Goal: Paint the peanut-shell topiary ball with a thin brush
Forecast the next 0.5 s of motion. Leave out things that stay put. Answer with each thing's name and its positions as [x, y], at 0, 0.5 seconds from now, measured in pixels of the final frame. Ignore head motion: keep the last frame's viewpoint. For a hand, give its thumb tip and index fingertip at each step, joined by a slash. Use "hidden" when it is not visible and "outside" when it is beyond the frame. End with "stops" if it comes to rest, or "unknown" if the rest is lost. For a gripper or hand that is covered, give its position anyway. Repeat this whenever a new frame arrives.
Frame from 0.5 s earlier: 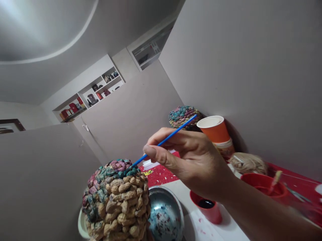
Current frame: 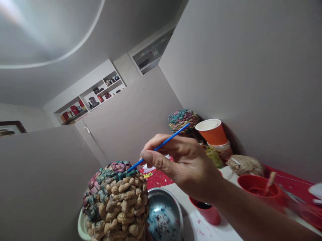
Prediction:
thin blue paintbrush: [158, 148] [172, 126]
right hand: [139, 153]/[144, 163] [142, 134]/[152, 142]

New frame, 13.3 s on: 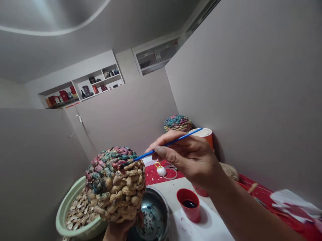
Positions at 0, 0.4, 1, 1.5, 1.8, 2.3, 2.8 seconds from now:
thin blue paintbrush: [168, 144] [162, 158] [163, 158] [161, 161] [170, 159] [168, 161] [161, 162]
right hand: [153, 149]/[153, 153] [153, 163]/[145, 161] [155, 165]/[145, 165] [155, 167]/[144, 167] [163, 164]/[154, 163] [158, 167]/[151, 168] [155, 167]/[146, 168]

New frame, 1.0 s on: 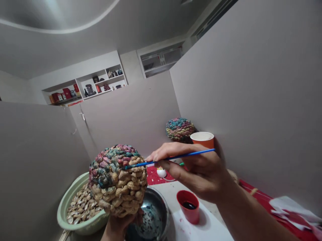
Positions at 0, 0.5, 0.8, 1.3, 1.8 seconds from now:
thin blue paintbrush: [170, 159] [168, 161] [177, 159] [175, 161] [168, 162]
right hand: [161, 165]/[153, 164] [161, 167]/[152, 165] [169, 164]/[162, 162] [165, 166]/[159, 166] [162, 166]/[155, 166]

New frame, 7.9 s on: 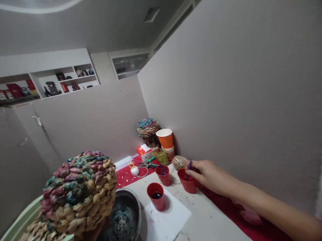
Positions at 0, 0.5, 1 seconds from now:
thin blue paintbrush: [189, 169] [205, 162] [184, 145]
right hand: [187, 169]/[190, 177] [197, 157]/[197, 158] [180, 143]/[182, 145]

